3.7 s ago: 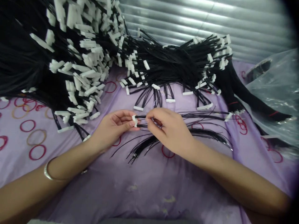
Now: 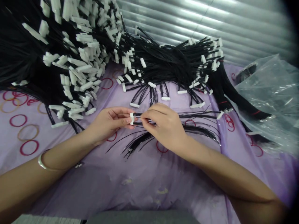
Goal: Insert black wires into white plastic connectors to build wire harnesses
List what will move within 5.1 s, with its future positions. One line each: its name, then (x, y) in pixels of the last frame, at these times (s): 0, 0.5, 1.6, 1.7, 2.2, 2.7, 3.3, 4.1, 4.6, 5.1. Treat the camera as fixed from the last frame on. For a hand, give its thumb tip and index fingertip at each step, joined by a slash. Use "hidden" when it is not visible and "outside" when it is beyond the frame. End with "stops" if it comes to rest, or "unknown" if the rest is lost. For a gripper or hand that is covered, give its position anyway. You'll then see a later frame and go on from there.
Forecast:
black wire harness with white connectors: (179, 116) (179, 117) (179, 119) (178, 119) (177, 118) (171, 114) (176, 115) (176, 115) (176, 116) (181, 115)
single black wire: hidden hidden hidden hidden hidden (174, 129) (189, 121) (189, 122) (189, 125) (186, 123)
right hand: (143, 117)/(142, 119) (142, 117)/(143, 121) (142, 120)/(143, 123) (140, 120)/(142, 124) (139, 120)/(140, 123) (147, 136)/(148, 139) (150, 117)/(152, 120) (151, 115)/(152, 118) (151, 115)/(150, 117) (151, 115)/(150, 119)

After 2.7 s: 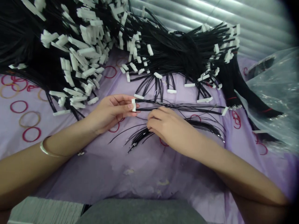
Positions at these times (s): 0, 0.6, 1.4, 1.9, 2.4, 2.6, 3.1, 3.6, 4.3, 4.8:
black wire harness with white connectors: (178, 107) (184, 108) (184, 108) (184, 109) (189, 108) (188, 108) (187, 111) (186, 109) (183, 108) (183, 109)
single black wire: (180, 123) (198, 114) (199, 116) (198, 118) (195, 117) (193, 115) (189, 111) (186, 107) stops
left hand: (136, 106)/(136, 101) (138, 110)/(138, 104) (139, 111)/(139, 104) (138, 111)/(138, 104) (140, 111)/(138, 106) (140, 112)/(138, 106) (140, 115)/(139, 111) (141, 115)/(140, 110) (139, 110)/(138, 104) (139, 111)/(139, 106)
right hand: (151, 128)/(152, 132) (156, 109)/(158, 112) (158, 106)/(158, 110) (157, 106)/(156, 109) (157, 107)/(155, 111) (154, 108)/(152, 110) (146, 112)/(143, 114) (143, 115)/(139, 116) (142, 125)/(127, 113) (149, 111)/(144, 110)

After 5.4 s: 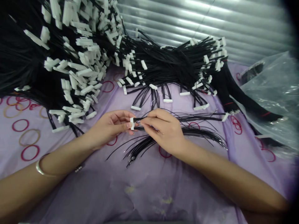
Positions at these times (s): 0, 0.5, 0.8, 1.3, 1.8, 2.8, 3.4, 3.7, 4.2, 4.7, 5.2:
black wire harness with white connectors: (180, 119) (181, 121) (174, 114) (175, 114) (177, 116) (185, 122) (187, 137) (186, 133) (187, 125) stops
single black wire: hidden hidden hidden (177, 129) (182, 124) (187, 127) (186, 140) (183, 130) (185, 127) (180, 124) (185, 128)
left hand: (136, 125)/(136, 119) (136, 127)/(136, 121) (131, 116)/(131, 110) (130, 116)/(130, 108) (133, 121)/(135, 114) (134, 127)/(134, 121) (137, 134)/(136, 126) (136, 134)/(135, 122) (137, 136)/(133, 127) (140, 134)/(135, 124) (145, 133)/(143, 125)
right hand: (145, 123)/(142, 123) (140, 124)/(138, 125) (144, 129)/(142, 128) (141, 133)/(145, 131) (146, 126)/(144, 124) (147, 125)/(146, 127) (146, 131)/(144, 133) (144, 125)/(142, 125) (140, 130)/(138, 131) (142, 127)/(139, 127) (148, 129)/(148, 131)

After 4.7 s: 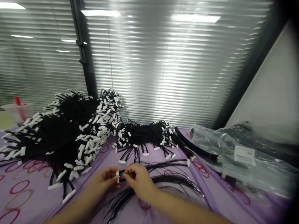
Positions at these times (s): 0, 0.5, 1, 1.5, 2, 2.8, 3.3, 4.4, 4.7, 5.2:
black wire harness with white connectors: (154, 166) (153, 163) (151, 165) (145, 164) (147, 165) (148, 167) (145, 166) (150, 161) stops
single black wire: hidden hidden hidden (144, 184) (151, 169) (151, 171) hidden hidden hidden hidden
single black wire: hidden hidden hidden hidden hidden hidden (149, 178) (156, 168) stops
left hand: (124, 173)/(121, 171) (127, 174)/(127, 170) (125, 179)/(126, 175) (120, 167)/(121, 164) (122, 174)/(125, 169) (123, 175)/(125, 170) (121, 169)/(123, 165) (122, 171)/(123, 166) stops
right hand: (126, 174)/(125, 175) (130, 173)/(130, 175) (128, 177)/(128, 180) (104, 210)/(106, 206) (130, 174)/(131, 177) (129, 176)/(129, 179) (125, 199)/(128, 201) (132, 171)/(133, 176) (133, 170)/(134, 176) (130, 171)/(132, 176)

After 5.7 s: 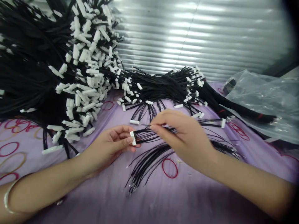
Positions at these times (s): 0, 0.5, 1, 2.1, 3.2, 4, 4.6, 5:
black wire harness with white connectors: (178, 128) (179, 126) (178, 130) (177, 128) (171, 131) (173, 137) (174, 134) (178, 138)
single black wire: (194, 128) (188, 134) (184, 135) (184, 133) hidden hidden hidden hidden
left hand: (137, 138)/(137, 133) (137, 141)/(137, 135) (138, 143)/(137, 138) (138, 141)/(136, 137) (134, 139)/(131, 131) (136, 144)/(135, 149) (137, 144)/(137, 148) (137, 145)/(140, 149)
right hand: (151, 129)/(149, 133) (150, 141)/(150, 146) (143, 143)/(147, 150) (147, 144)/(146, 147) (143, 161)/(145, 162) (144, 162)/(143, 169) (143, 158)/(138, 161) (141, 149)/(142, 154)

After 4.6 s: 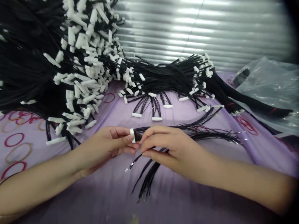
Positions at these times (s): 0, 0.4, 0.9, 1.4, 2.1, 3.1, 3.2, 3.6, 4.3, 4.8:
black wire harness with white connectors: (179, 128) (184, 132) (183, 133) (186, 131) (186, 130) (182, 130) (183, 129) (186, 131) (183, 132) (183, 132)
small bunch of black wires: (187, 137) (191, 137) (191, 141) (194, 138) (195, 136) (190, 135) (191, 135) (196, 135) (190, 137) (192, 135)
left hand: (140, 138)/(140, 141) (140, 139)/(143, 142) (137, 141)/(140, 145) (140, 140)/(138, 143) (141, 141)/(140, 144) stops
right hand: (146, 151)/(141, 154) (144, 142)/(145, 147) (144, 140)/(143, 145) (153, 138)/(157, 145) (150, 138)/(151, 143) (143, 140)/(147, 144) (143, 140)/(146, 144) (151, 134)/(156, 141) (143, 140)/(147, 145) (154, 133)/(155, 140)

